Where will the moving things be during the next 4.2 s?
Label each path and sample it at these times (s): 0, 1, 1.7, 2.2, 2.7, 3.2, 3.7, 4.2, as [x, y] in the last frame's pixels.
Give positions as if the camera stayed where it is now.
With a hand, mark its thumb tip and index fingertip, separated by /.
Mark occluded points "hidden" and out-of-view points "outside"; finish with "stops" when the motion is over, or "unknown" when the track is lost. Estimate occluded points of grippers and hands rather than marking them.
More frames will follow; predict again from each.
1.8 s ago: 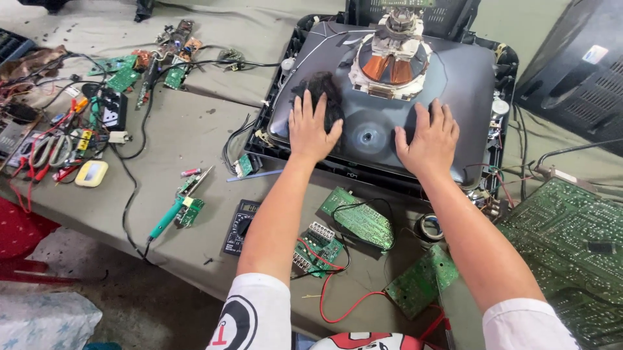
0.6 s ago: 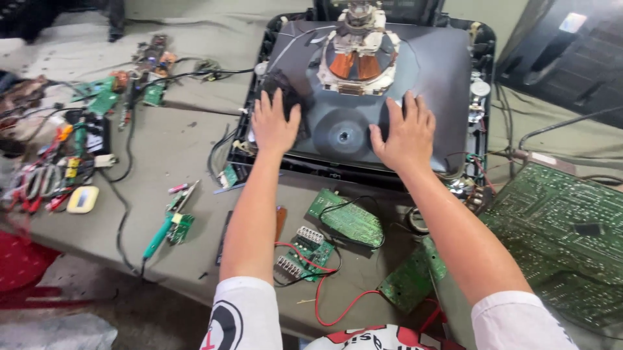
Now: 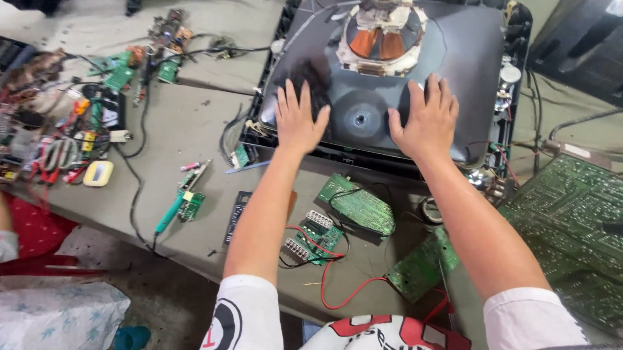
black cleaning cloth: [307, 85] [307, 81] [310, 52] [307, 66] [353, 116] hidden hidden hidden
left hand: [327, 109]/[305, 82] [322, 94]/[301, 77] [322, 61]/[303, 45] [320, 76]/[300, 59] [371, 142]/[349, 110] [413, 151]/[417, 105] [417, 142]/[427, 95] [417, 154]/[427, 112]
right hand: [392, 112]/[413, 84] [396, 107]/[414, 81] [397, 106]/[415, 79] [395, 113]/[415, 85] [399, 113]/[426, 81] [381, 127]/[413, 91] [386, 116]/[426, 78] [391, 139]/[425, 109]

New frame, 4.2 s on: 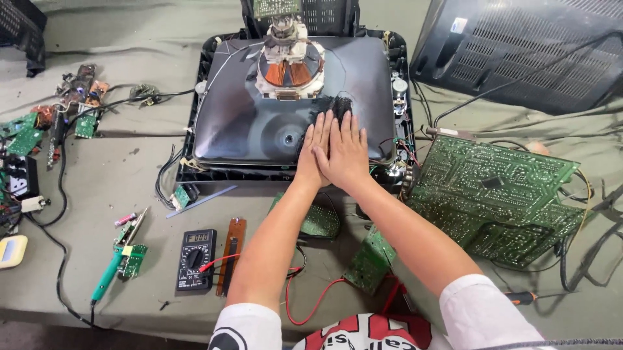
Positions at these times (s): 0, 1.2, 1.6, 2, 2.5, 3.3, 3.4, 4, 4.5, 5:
black cleaning cloth: hidden [340, 106] [335, 127] [273, 127] [239, 107] [226, 127] [226, 125] [243, 101] [238, 109] [235, 107]
left hand: [339, 158]/[338, 122] [348, 152]/[347, 122] [344, 168]/[343, 141] [294, 154]/[275, 128] [252, 123]/[249, 109] [248, 138]/[228, 123] [248, 137]/[229, 122] [262, 109]/[250, 99] [252, 113]/[236, 102] [253, 112]/[235, 101]
right hand: [313, 149]/[334, 119] [321, 136]/[349, 107] [320, 165]/[332, 131] [324, 140]/[348, 104] stops

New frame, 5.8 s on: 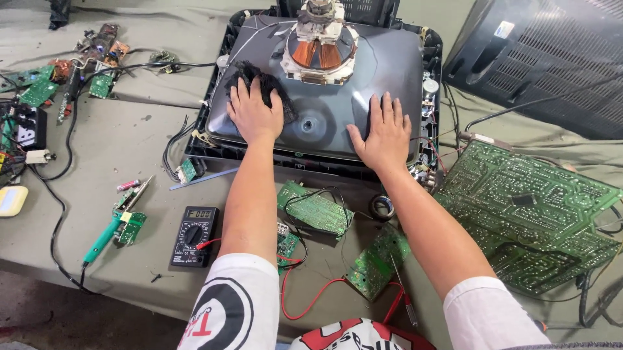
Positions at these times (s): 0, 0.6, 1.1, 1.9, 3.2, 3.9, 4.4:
black cleaning cloth: [256, 84] [260, 85] [259, 84] [253, 84] [253, 85] [253, 77] [246, 96]
left hand: [275, 93]/[257, 79] [276, 93]/[257, 78] [276, 94]/[257, 79] [276, 95]/[257, 80] [276, 101]/[257, 81] [267, 81]/[250, 69] [269, 114]/[249, 93]

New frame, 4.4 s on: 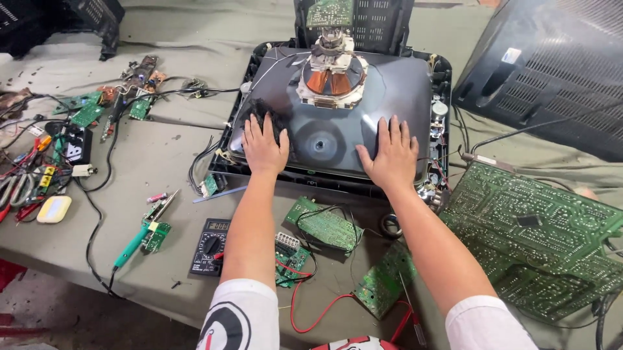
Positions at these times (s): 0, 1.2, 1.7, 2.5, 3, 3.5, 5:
black cleaning cloth: [265, 117] [258, 113] [262, 130] [282, 109] [275, 99] [270, 104] [292, 130]
left hand: [285, 133]/[268, 114] [264, 111]/[250, 105] [281, 141]/[261, 125] [301, 119]/[290, 103] [284, 99]/[270, 91] [278, 99]/[263, 92] [314, 151]/[296, 127]

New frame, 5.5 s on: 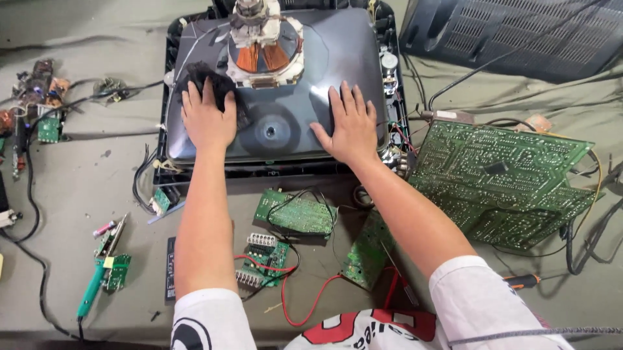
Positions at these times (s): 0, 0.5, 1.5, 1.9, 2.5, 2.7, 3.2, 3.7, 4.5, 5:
black cleaning cloth: [207, 86] [218, 129] [338, 266] [338, 262] [339, 261] [338, 260] [340, 266] [339, 275] [340, 276] [328, 275]
black tweezers with metal tips: [395, 269] [393, 271] [390, 274] [386, 272] [386, 273] [386, 272] [381, 277] [318, 245] [325, 206] [309, 192]
left hand: [232, 95]/[207, 79] [237, 153]/[233, 135] [342, 290]/[337, 277] [340, 289]/[335, 274] [342, 290]/[337, 274] [342, 291]/[337, 275] [343, 298]/[338, 282] [342, 302]/[337, 289] [338, 302]/[336, 291] [319, 292]/[318, 291]
right hand: [311, 125]/[332, 88] [313, 143]/[331, 108] [393, 285]/[393, 270] [392, 281]/[391, 268] [393, 282]/[392, 271] [392, 282]/[392, 271] [371, 267]/[366, 262] [327, 245]/[329, 241] [349, 223]/[331, 223] [316, 241]/[318, 203]

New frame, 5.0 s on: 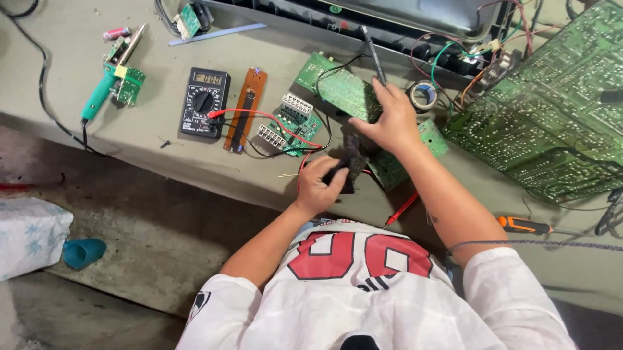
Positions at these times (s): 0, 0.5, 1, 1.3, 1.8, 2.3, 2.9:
black cleaning cloth: [350, 162] [290, 105] [325, 76] stops
light green circuit board: [341, 89] [395, 130] [395, 144] [398, 143] [394, 146] [395, 144] [400, 139]
black tweezers with metal tips: [375, 58] [457, 99] [447, 109] [465, 116] [435, 125] [437, 124] [438, 118]
red multimeter test lead: [301, 170] [301, 170] [301, 170] [301, 170] [302, 177] [306, 172] [337, 161]
left hand: [346, 167]/[345, 167] [273, 106]/[275, 101] [324, 85]/[308, 55] [356, 181]/[352, 165] [352, 173]/[355, 167] [356, 184]/[362, 172] [336, 170]/[348, 171]
right hand: [354, 122]/[374, 79] [406, 166]/[442, 124] [402, 173]/[439, 134] [459, 157]/[458, 143] [396, 182]/[426, 141] [403, 177]/[424, 144] [410, 167]/[427, 136]

